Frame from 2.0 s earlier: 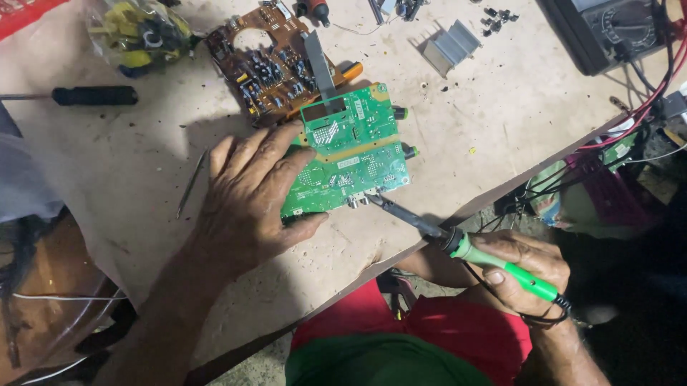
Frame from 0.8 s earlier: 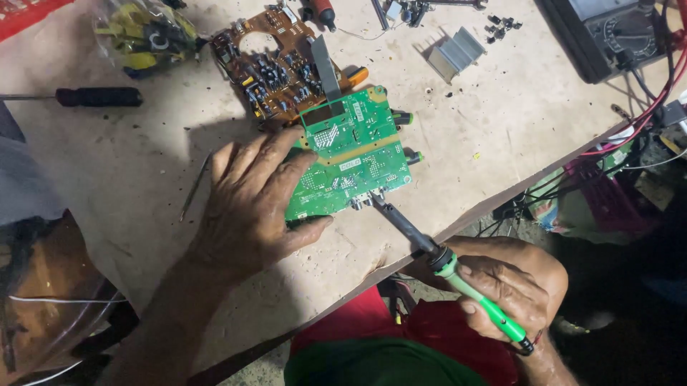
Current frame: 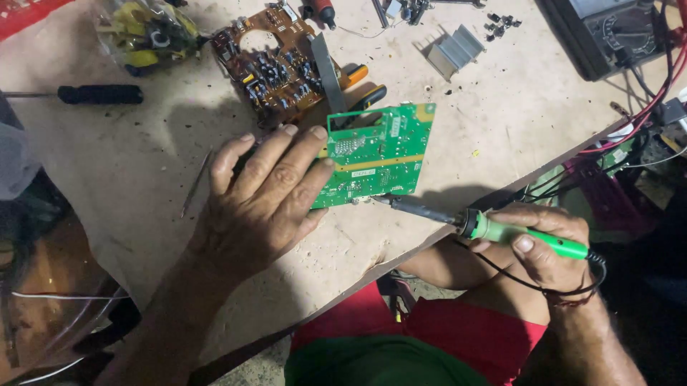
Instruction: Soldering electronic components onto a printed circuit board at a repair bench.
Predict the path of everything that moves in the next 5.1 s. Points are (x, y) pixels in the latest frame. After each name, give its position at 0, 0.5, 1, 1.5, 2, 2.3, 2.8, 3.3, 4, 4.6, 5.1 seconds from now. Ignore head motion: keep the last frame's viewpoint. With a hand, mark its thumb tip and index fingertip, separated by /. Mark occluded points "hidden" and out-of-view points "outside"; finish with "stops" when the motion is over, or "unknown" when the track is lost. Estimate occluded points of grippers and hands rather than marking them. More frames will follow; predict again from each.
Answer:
green-handled soldering iron: (479, 225) (493, 244) (479, 244) (489, 221) (489, 212) (489, 212) (487, 206) stops
left hand: (320, 189)/(326, 164) (327, 198)/(327, 165) (331, 205)/(316, 161) (324, 195)/(323, 161) (317, 196)/(322, 160) (318, 195)/(320, 161) (318, 202)/(317, 156) (321, 208)/(318, 153) (325, 202)/(317, 153) (317, 207)/(319, 152) (320, 202)/(319, 154)
right hand: (514, 239)/(492, 217) (534, 272)/(517, 240) (515, 269)/(501, 242) (529, 235)/(510, 214) (530, 223)/(505, 207) (529, 221)/(503, 207) (531, 216)/(501, 193) (531, 218)/(503, 194) (528, 213)/(500, 195) (522, 213)/(498, 196) (525, 213)/(504, 195)

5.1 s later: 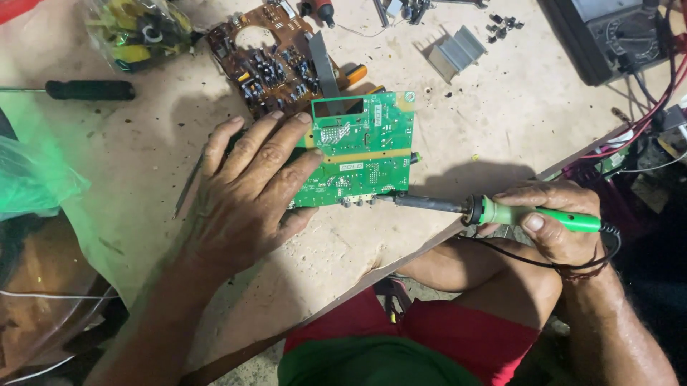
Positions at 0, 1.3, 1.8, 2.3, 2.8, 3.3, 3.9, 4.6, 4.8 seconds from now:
green printed circuit board: (342, 159) (337, 157) (330, 159) (329, 159) (329, 160) (327, 160) (326, 161) (334, 172) (337, 184)
green-handled soldering iron: (483, 210) (476, 221) (460, 243) (445, 259) (440, 274) (431, 271) (425, 275) (485, 281) (496, 279)
left hand: (317, 203)/(316, 154) (313, 211)/(309, 152) (314, 214)/(302, 153) (315, 209)/(302, 156) (319, 213)/(303, 159) (316, 212)/(300, 161) (318, 215)/(300, 160) (322, 232)/(308, 160) (314, 244)/(319, 178)
right hand: (524, 217)/(503, 198) (517, 235)/(500, 215) (489, 274)/(481, 244) (473, 292)/(464, 259) (459, 311)/(439, 278) (445, 314)/(424, 281) (436, 318)/(446, 305) (506, 320)/(508, 294) (515, 315)/(517, 293)

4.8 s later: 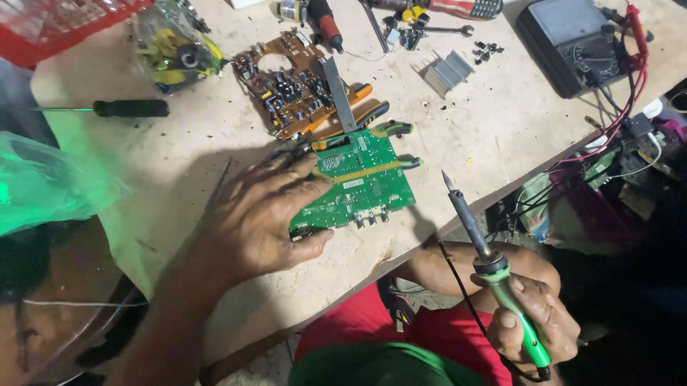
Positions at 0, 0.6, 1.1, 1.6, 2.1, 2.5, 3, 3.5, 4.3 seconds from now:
green printed circuit board: (346, 186) (337, 151) (320, 171) (326, 165) (326, 167) (329, 171) (331, 206) (324, 204) (320, 177)
green-handled soldering iron: (493, 271) (491, 285) (500, 284) (494, 282) (493, 286) (496, 277) (506, 273) (513, 284) (518, 285)
left hand: (326, 240)/(329, 181) (283, 175)/(318, 143) (264, 182)/(312, 141) (314, 165)/(313, 123) (314, 150)/(315, 121) (316, 161)/(317, 137) (312, 196)/(316, 206) (326, 220)/(324, 227) (304, 176)/(286, 159)
right hand: (512, 302)/(512, 284) (513, 316)/(513, 299) (523, 315)/(513, 290) (515, 318)/(512, 287) (514, 317)/(502, 286) (506, 314)/(509, 282) (510, 315)/(514, 285) (511, 333)/(521, 300) (518, 317)/(511, 290)

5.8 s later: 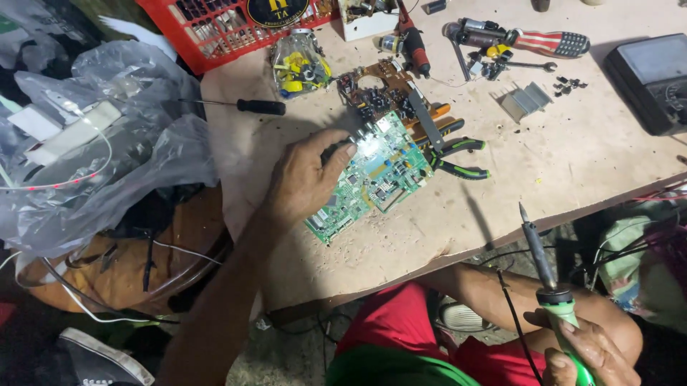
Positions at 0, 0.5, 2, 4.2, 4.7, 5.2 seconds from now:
green printed circuit board: (367, 178) (396, 183) (374, 180) (387, 227) stops
left hand: (353, 148)/(348, 134) (386, 177)/(379, 160) (354, 141)/(335, 168) (385, 190)/(372, 191) (387, 184)/(370, 188) (372, 198)/(366, 195)
right hand: (569, 335)/(558, 307) (565, 352)/(566, 324) (561, 361)/(556, 321) unknown

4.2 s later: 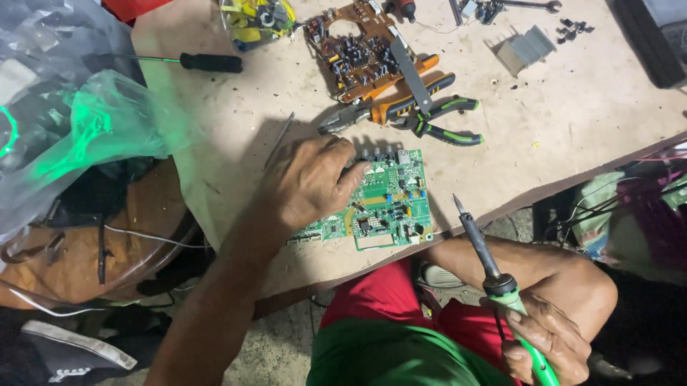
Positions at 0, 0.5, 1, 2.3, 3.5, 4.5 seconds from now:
green printed circuit board: (367, 202) (368, 199) (369, 205) (375, 124) (380, 177) (395, 137)
green-handled soldering iron: hidden hidden hidden (494, 271) (515, 311) (489, 291)
left hand: (364, 161)/(350, 162) (365, 154)/(347, 157) (350, 171)/(343, 167) (345, 128)/(337, 136) (380, 202)/(348, 160) (402, 147)/(349, 113)

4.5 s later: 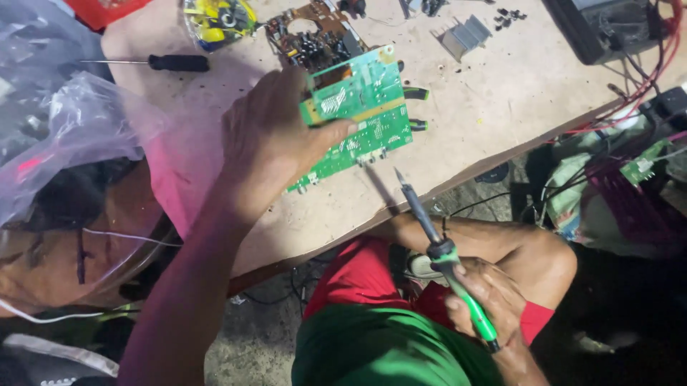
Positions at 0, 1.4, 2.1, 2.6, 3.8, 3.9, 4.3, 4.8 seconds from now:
green printed circuit board: (346, 120) (359, 120) (378, 145) stops
green-handled soldering iron: (444, 257) (448, 246) (428, 247) (428, 240) (428, 233) (430, 234) (434, 233) (432, 216)
left hand: (353, 129)/(302, 100) (367, 118)/(327, 95) (396, 132)/(360, 109) stops
right hand: (454, 301)/(459, 274) (477, 274)/(473, 249) (449, 278)/(450, 254) (448, 272)/(451, 246) (453, 263)/(450, 243) (455, 262)/(452, 242) (462, 261)/(458, 239) (462, 237)/(449, 217)

